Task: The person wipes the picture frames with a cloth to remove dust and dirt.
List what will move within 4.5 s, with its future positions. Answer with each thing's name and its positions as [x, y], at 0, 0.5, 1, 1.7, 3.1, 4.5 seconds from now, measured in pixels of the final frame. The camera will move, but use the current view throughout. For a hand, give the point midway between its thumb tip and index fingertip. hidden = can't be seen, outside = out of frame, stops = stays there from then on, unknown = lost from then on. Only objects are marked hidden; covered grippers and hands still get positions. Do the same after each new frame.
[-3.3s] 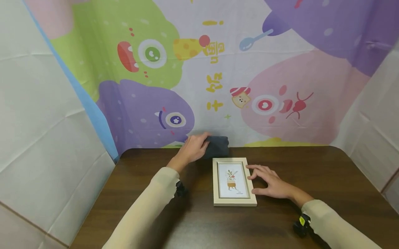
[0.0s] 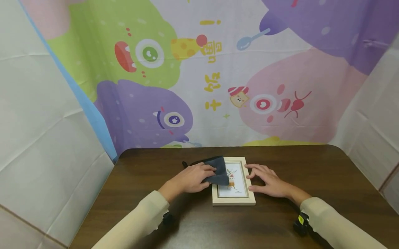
dark gray cleaning cloth: [214, 171] [215, 180] [215, 192] [215, 180] [214, 162] [216, 188]
left hand: [211, 176] [210, 185] [209, 198] [210, 184] [210, 165] [212, 190]

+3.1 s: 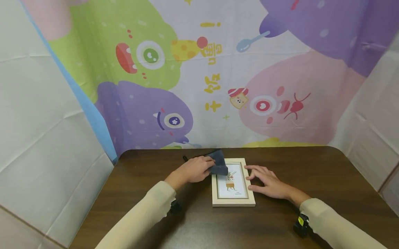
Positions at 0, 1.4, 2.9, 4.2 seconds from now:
dark gray cleaning cloth: [214, 163] [216, 189] [213, 158] [207, 160]
left hand: [210, 166] [212, 191] [207, 157] [205, 152]

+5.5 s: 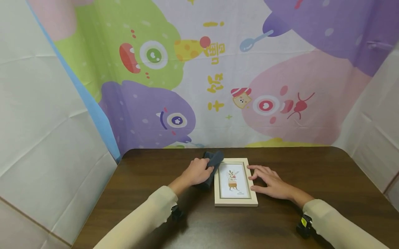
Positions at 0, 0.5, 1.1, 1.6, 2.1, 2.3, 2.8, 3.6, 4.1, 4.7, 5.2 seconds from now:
dark gray cleaning cloth: [211, 168] [211, 178] [210, 193] [208, 197] [207, 186] [208, 181] [208, 172] [209, 168] [210, 172] [211, 185] [208, 200]
left hand: [209, 163] [211, 175] [210, 189] [209, 190] [209, 175] [209, 170] [209, 161] [209, 160] [209, 168] [209, 180] [212, 188]

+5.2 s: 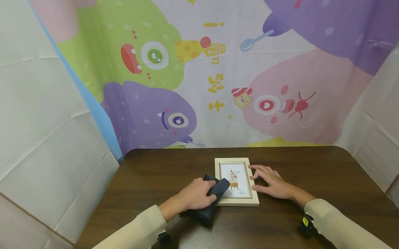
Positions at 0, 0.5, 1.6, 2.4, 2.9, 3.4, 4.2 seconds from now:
dark gray cleaning cloth: [209, 200] [208, 196] [209, 172] [222, 159] [232, 158] [238, 159] [230, 164]
left hand: [213, 188] [212, 181] [210, 160] [220, 156] [231, 155] [234, 159] [225, 165]

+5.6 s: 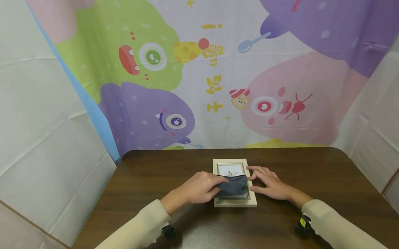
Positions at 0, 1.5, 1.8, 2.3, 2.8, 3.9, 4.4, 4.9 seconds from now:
dark gray cleaning cloth: [230, 186] [250, 229] [247, 230] [245, 230] [242, 231] stops
left hand: [222, 182] [235, 235] [230, 241] [235, 247] [233, 229] [214, 182] [215, 176] [217, 178]

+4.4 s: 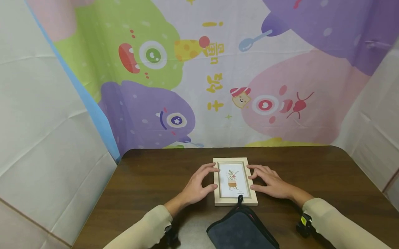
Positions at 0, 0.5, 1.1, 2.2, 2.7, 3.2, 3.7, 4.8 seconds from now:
right hand: [246, 182] [247, 181] [246, 182] [246, 182] [245, 181] [246, 181] [244, 178] [231, 242]

